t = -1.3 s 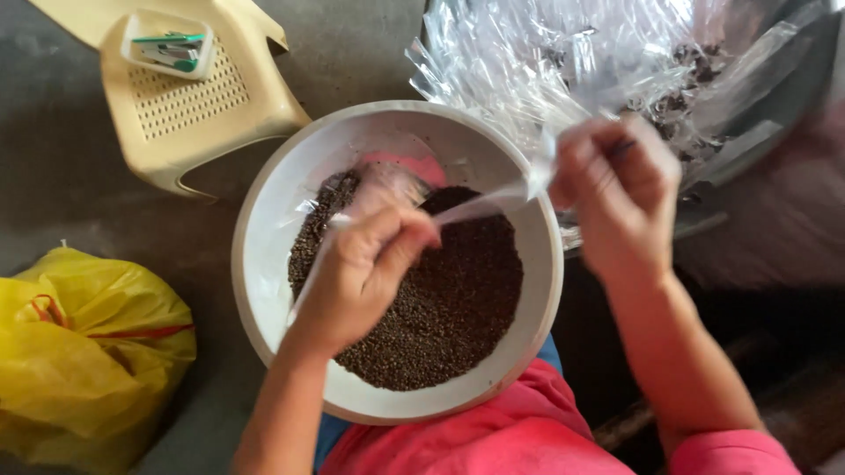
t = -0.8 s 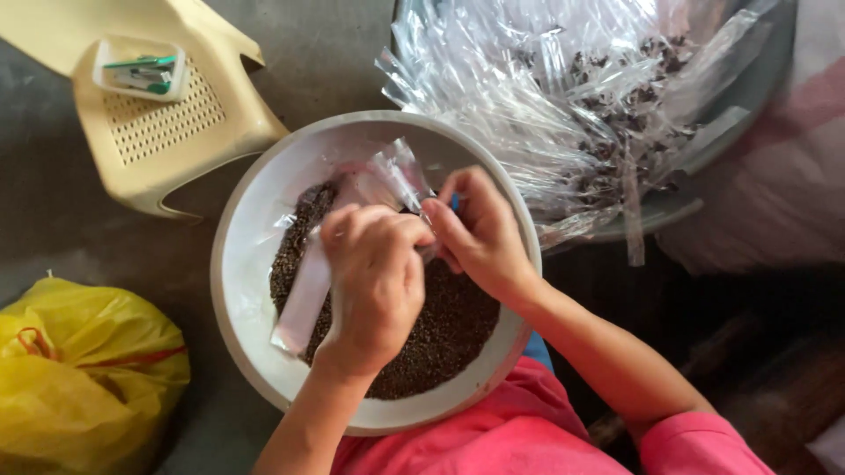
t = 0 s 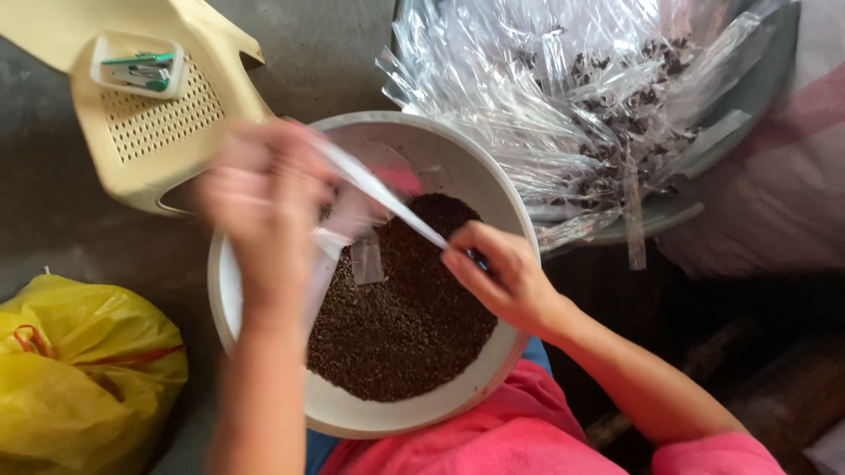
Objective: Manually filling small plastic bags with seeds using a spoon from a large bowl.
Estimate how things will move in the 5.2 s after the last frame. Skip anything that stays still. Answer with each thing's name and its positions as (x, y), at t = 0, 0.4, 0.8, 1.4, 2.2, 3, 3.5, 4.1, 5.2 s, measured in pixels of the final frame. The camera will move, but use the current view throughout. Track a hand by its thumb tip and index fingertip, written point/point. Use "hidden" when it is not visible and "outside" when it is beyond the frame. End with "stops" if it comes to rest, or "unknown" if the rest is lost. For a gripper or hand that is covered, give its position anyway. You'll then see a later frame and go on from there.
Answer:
small blue spoon: (479, 261) hidden hidden hidden (483, 247) (437, 252) (421, 254) (510, 194) (451, 208)
narrow clear plastic bag: (383, 195) (602, 128) hidden hidden hidden hidden hidden hidden hidden
narrow clear plastic bag: hidden hidden hidden (380, 326) (402, 306) (376, 287) (354, 351) (386, 281) (416, 194)
left hand: (335, 140)/(347, 153) (424, 166)/(427, 161) (428, 196)/(431, 184) (433, 346)/(417, 337) (461, 310)/(434, 283) (424, 271)/(414, 259) (426, 364)/(356, 340) (442, 277)/(413, 259) (406, 242)/(429, 244)
right hand: (454, 254)/(450, 251) (607, 154)/(616, 146) (448, 230)/(432, 199) (432, 293)/(421, 282) (481, 252)/(485, 263) (430, 273)/(412, 253) (424, 231)/(424, 241) (494, 218)/(477, 205) (433, 206)/(437, 208)

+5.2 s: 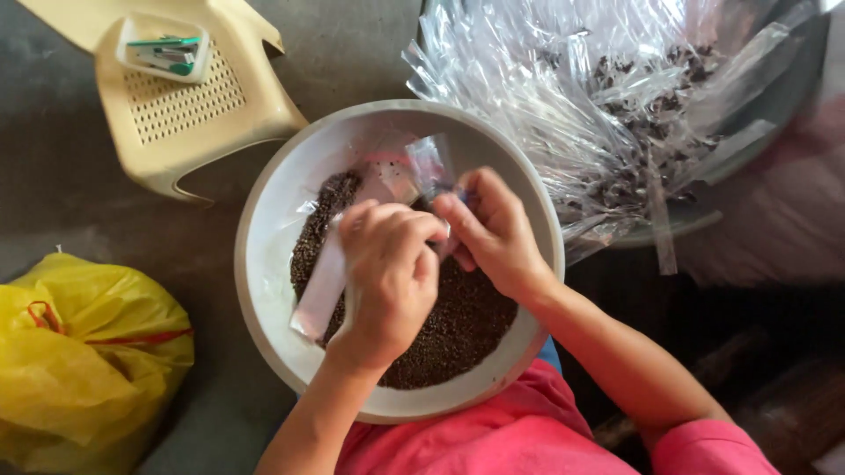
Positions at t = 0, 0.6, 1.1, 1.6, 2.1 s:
small blue spoon: (466, 201) (497, 220) (550, 222) hidden hidden
narrow clear plastic bag: (433, 185) (444, 231) (443, 150) hidden hidden
left hand: (422, 232)/(446, 233) (452, 255)/(443, 242) (382, 138)/(364, 94) (439, 123)/(434, 109) (405, 161)/(407, 156)
right hand: (449, 198)/(452, 200) (451, 226)/(454, 224) (513, 224)/(514, 226) (597, 164)/(590, 160) (504, 178)/(503, 154)

